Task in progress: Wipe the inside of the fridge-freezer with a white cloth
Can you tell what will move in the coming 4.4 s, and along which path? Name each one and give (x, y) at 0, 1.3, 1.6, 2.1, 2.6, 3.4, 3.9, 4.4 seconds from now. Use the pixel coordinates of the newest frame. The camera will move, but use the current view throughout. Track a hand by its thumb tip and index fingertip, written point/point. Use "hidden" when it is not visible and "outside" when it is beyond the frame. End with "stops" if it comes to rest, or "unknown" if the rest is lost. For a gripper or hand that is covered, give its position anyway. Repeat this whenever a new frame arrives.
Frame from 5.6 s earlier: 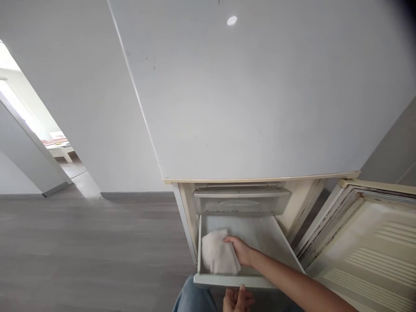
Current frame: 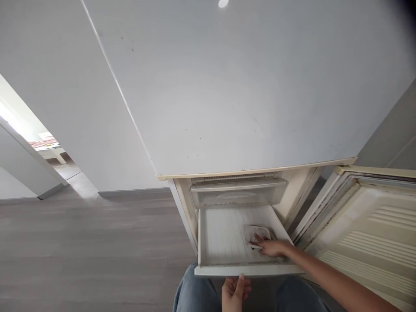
white cloth: (259, 237) (242, 259) (269, 257) (250, 255) (204, 260) (253, 256) (309, 234) (363, 281)
left hand: (240, 272)/(244, 280) (244, 275)/(245, 278) (244, 275)/(245, 279) (245, 275)/(246, 279) (243, 272)/(246, 282) (244, 275)/(246, 278) (242, 280)/(244, 277) (242, 286)/(242, 277)
right hand: (262, 252)/(250, 242) (243, 270)/(249, 272) (268, 267)/(276, 266) (259, 263)/(264, 267) (208, 264)/(210, 269) (265, 263)/(263, 268) (328, 231)/(317, 231) (377, 290)/(379, 278)

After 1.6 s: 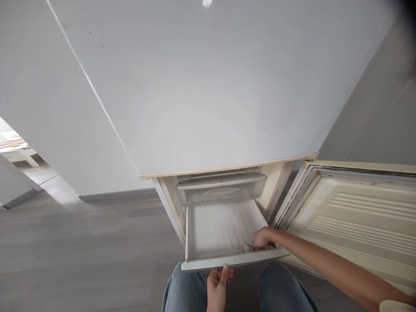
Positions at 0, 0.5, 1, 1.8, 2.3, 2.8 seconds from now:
white cloth: (252, 247) (235, 248) (191, 256) (237, 248) (284, 223) (325, 259)
left hand: (228, 266)/(230, 270) (229, 266)/(230, 270) (227, 264)/(230, 272) (228, 266)/(230, 269) (227, 271)/(229, 268) (226, 277)/(226, 268)
right hand: (251, 256)/(258, 255) (243, 253)/(247, 257) (195, 260)/(197, 265) (247, 252)/(246, 258) (299, 219)/(291, 220) (335, 265)/(337, 255)

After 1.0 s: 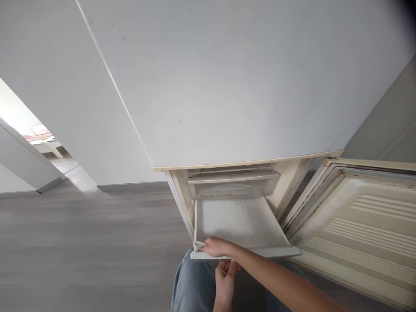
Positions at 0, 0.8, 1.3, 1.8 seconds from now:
white cloth: (200, 246) (245, 243) (296, 221) (340, 261)
left hand: (234, 256)/(238, 265) (236, 258)/(237, 261) (234, 263)/(236, 261) (233, 268)/(234, 261)
right hand: (203, 250)/(204, 255) (256, 248)/(254, 252) (313, 219)/(304, 219) (352, 268)/(355, 259)

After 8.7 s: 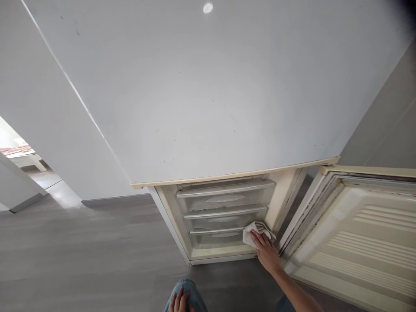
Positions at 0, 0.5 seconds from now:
white cloth: (257, 234) (264, 257)
right hand: (260, 247)/(250, 232) (272, 254)/(269, 254)

